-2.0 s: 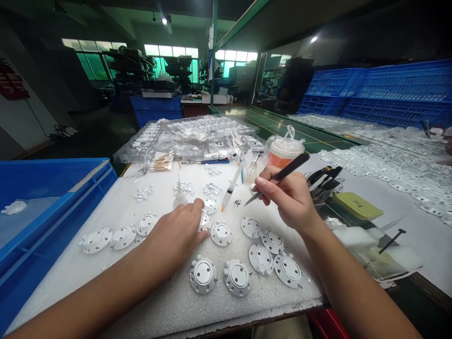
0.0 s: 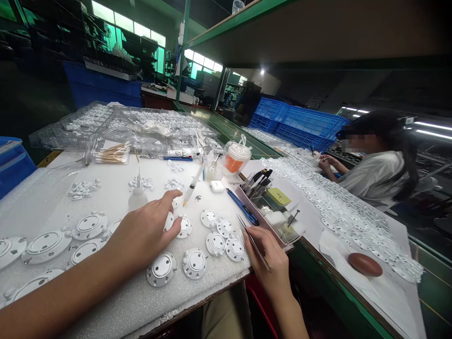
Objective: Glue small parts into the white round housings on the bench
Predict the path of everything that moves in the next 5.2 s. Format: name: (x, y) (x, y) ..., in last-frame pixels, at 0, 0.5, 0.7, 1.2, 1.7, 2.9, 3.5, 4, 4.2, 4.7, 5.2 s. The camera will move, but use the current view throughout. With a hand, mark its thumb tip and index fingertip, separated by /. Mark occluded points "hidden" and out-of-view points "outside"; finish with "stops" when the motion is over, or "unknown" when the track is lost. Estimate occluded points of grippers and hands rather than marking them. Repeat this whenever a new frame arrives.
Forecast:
metal tweezers: (254, 244) (251, 243) (251, 243) (251, 243) (251, 242) (252, 240) (253, 242) (224, 231) (224, 234) (221, 238) (221, 239)
left hand: (178, 215)/(179, 194) (179, 215)/(178, 188) (179, 216)/(180, 189) (180, 216)/(180, 188) (180, 216)/(180, 188) (180, 216)/(180, 188) (179, 217)/(180, 188) (188, 232)/(190, 191) (189, 228)/(192, 189) (185, 226)/(190, 190) (185, 227)/(189, 190)
right hand: (248, 239)/(246, 231) (246, 240)/(243, 233) (246, 239)/(242, 232) (247, 239)/(243, 231) (247, 238)/(243, 231) (247, 236)/(243, 228) (248, 239)/(246, 232) (216, 227)/(216, 233) (213, 228)/(213, 233) (206, 234)/(208, 234) (207, 234)/(208, 233)

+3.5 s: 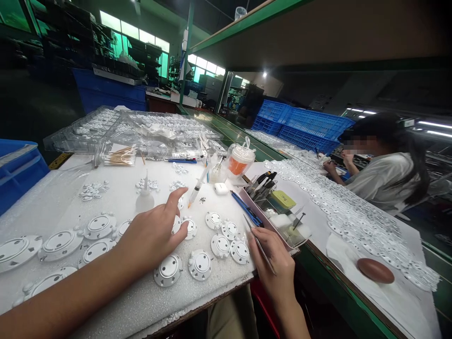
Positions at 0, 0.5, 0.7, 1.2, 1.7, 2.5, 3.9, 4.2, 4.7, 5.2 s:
metal tweezers: (259, 245) (230, 233) (230, 236) (228, 240) (227, 241) (227, 243) (226, 245) (226, 247) (225, 250) (233, 238)
left hand: (185, 219)/(186, 190) (195, 234)/(197, 194) (195, 230)/(198, 192) (191, 228)/(196, 192) (192, 229)/(195, 193) (190, 229)/(195, 191) (190, 230)/(195, 192) (189, 230)/(195, 192) (194, 229)/(195, 192) (195, 222)/(190, 189)
right hand: (254, 242)/(251, 235) (222, 229)/(223, 236) (219, 231)/(220, 235) (213, 237)/(214, 236) (213, 236)/(214, 235) (212, 237)/(214, 236) (212, 241)/(214, 239) (212, 241)/(214, 239) (211, 245)/(213, 239) (222, 233)/(222, 227)

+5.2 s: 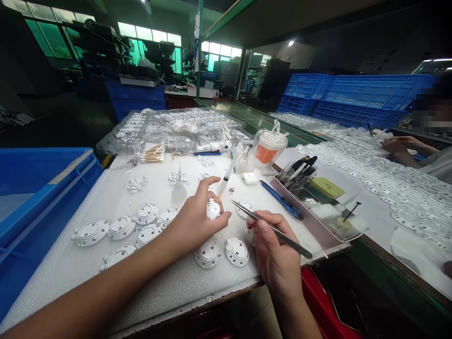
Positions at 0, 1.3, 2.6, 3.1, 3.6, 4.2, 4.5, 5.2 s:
metal tweezers: (272, 229) (252, 240) (252, 238) (252, 238) (253, 238) (289, 212) (266, 194) (255, 210)
white round housing: (213, 210) (205, 201) (206, 202) (206, 202) (207, 202) (209, 205) (210, 205) (212, 213)
left hand: (228, 212)/(221, 181) (219, 201)/(210, 177) (220, 202)/(211, 178) (219, 202)/(211, 179) (218, 203)/(211, 179) (220, 207)/(212, 176) (222, 208)/(214, 174) (226, 220)/(222, 184)
right hand: (259, 223)/(258, 218) (239, 242)/(231, 240) (240, 241)/(232, 239) (240, 240)/(232, 238) (241, 239)/(234, 239) (272, 211)/(263, 210) (250, 193)/(242, 193) (243, 209)/(243, 203)

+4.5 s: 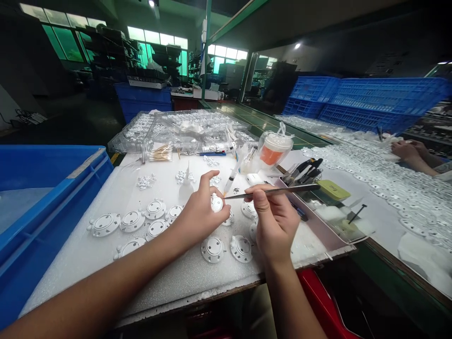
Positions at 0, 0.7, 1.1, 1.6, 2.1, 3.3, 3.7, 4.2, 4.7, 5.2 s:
metal tweezers: (272, 192) (260, 209) (262, 212) (251, 227) (250, 227) (248, 228) (248, 228) (248, 228) (260, 248) (250, 250)
white round housing: (217, 202) (218, 210) (220, 217) (209, 199) (210, 200) (209, 197) (209, 198) (209, 197) (215, 204) (216, 206)
left hand: (229, 206)/(221, 173) (232, 217)/(229, 183) (231, 219)/(231, 190) (222, 193)/(213, 173) (224, 195)/(214, 173) (222, 193)/(212, 171) (222, 193)/(213, 170) (221, 192)/(212, 170) (225, 207)/(219, 175) (226, 208)/(219, 176)
right hand: (256, 191)/(249, 191) (248, 207)/(248, 202) (251, 209)/(248, 205) (241, 225)/(236, 218) (241, 226)/(236, 217) (239, 225)/(235, 219) (239, 226)/(235, 219) (239, 226)/(234, 218) (247, 236)/(245, 226) (242, 242)/(234, 231)

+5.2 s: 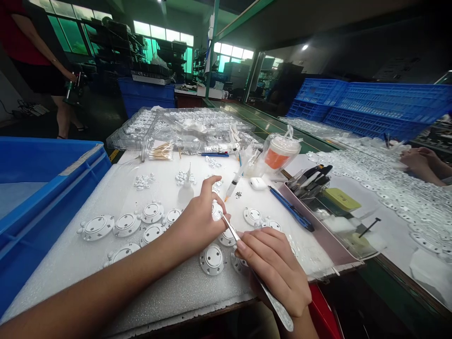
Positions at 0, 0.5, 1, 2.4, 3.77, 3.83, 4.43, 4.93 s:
metal tweezers: (254, 267) (252, 267) (269, 265) (258, 259) (280, 261) (284, 260) (306, 252) hidden
white round housing: (217, 212) (217, 211) (217, 212) (222, 217) (225, 220) (226, 221) (222, 211) (157, 147)
left hand: (228, 216)/(222, 180) (227, 215)/(222, 179) (228, 216)/(223, 180) (229, 224)/(236, 183) (237, 227)/(245, 190) (239, 229)/(248, 191) (247, 216)/(245, 172) (170, 152)/(162, 143)
right hand: (245, 256)/(237, 244) (245, 256)/(235, 246) (254, 247)/(256, 236) (244, 250)/(237, 243) (259, 255)/(258, 250) (261, 255)/(260, 250) (292, 241)/(295, 231) unknown

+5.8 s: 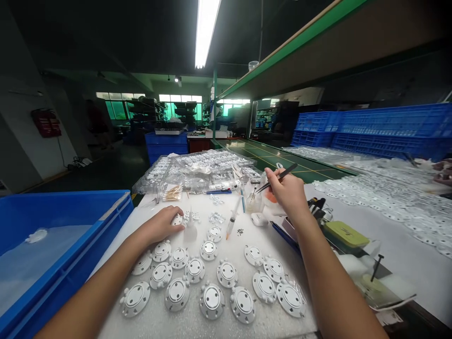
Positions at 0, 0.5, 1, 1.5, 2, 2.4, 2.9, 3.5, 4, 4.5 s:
metal tweezers: (277, 178) (246, 201) (241, 202) (242, 201) (243, 199) (244, 198) (244, 198) hidden hidden hidden
glue syringe with orange tip: (232, 219) (232, 219) (232, 219) (230, 217) (224, 219) (227, 229) (229, 232) (229, 207) (224, 219) (223, 217)
left hand: (183, 225)/(183, 217) (182, 227)/(182, 215) (174, 231)/(184, 207) (169, 214)/(176, 211) (209, 237)/(224, 229) (212, 261)/(219, 250) (212, 266)/(231, 251) (220, 266)/(227, 245) (226, 270)/(219, 251) (223, 261)/(212, 248)
right hand: (264, 171)/(268, 185) (242, 205)/(246, 211) (241, 206)/(242, 210) (236, 182)/(238, 188) (215, 201)/(215, 200) (209, 209)/(210, 223) (211, 205)/(214, 221) (231, 189)/(228, 195) (250, 178)/(233, 206) (244, 181)/(237, 208)

